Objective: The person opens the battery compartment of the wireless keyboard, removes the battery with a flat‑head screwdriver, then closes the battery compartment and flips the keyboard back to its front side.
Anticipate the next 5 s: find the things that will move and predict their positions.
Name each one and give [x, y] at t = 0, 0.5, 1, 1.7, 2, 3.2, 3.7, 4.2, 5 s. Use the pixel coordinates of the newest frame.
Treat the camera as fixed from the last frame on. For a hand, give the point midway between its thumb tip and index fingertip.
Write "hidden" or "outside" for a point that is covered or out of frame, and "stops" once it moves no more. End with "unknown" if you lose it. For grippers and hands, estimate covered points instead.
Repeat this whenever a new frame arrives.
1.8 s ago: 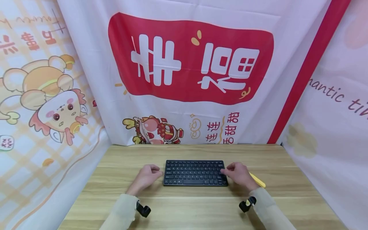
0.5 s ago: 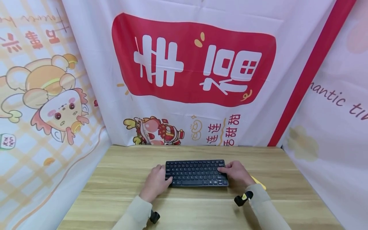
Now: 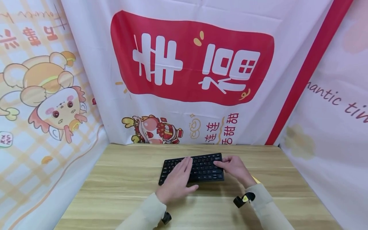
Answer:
black wireless keyboard: [192, 169] [191, 168] [189, 166] [180, 147] [174, 155] [190, 164] [194, 175] stops
black battery cover: hidden hidden hidden hidden hidden [212, 152] [213, 164] stops
left hand: [192, 171] [202, 169] [196, 164] [178, 143] [165, 146] [157, 159] [162, 173] stops
right hand: [214, 163] [214, 161] [214, 156] [206, 163] [201, 168] [216, 164] [219, 174] stops

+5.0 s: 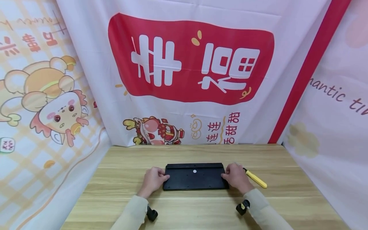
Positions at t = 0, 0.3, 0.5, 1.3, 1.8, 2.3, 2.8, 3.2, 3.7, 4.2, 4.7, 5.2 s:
left hand: [165, 176] [165, 170] [166, 167] stops
right hand: [222, 176] [221, 166] [217, 165] [211, 166] [211, 166] [211, 165] [211, 164] [212, 164] [213, 158] [213, 158] [214, 156] [226, 155]

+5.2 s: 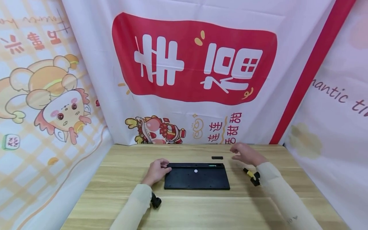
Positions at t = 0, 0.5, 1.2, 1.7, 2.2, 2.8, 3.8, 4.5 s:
yellow-handled screwdriver: [250, 174] [250, 174] [252, 175] [253, 173] [248, 168] [231, 160] [224, 156] [229, 159]
right hand: [227, 155] [250, 171] [247, 177] [249, 175] [244, 169] [227, 161] [221, 158] [230, 160]

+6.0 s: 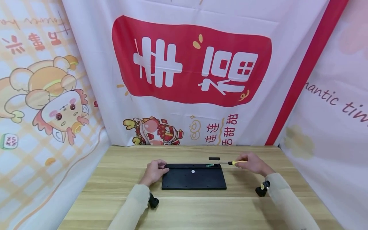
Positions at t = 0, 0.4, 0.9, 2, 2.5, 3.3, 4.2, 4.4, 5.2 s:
yellow-handled screwdriver: [237, 163] [244, 166] [249, 173] stops
green battery: [210, 165] [210, 165] [210, 165] [210, 165] [210, 165] [209, 165] [197, 153] [197, 154] [199, 159]
right hand: [232, 164] [240, 167] [243, 174] [229, 162] [210, 166] [210, 164] [198, 153] [198, 155] [202, 153]

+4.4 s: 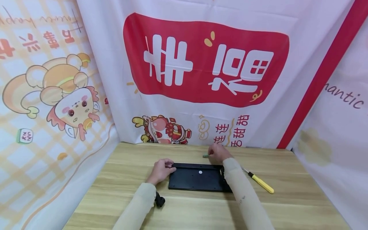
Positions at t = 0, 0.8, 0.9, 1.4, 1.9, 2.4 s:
right hand: [206, 155] [210, 154] [212, 154] [218, 158] [219, 160] [220, 165]

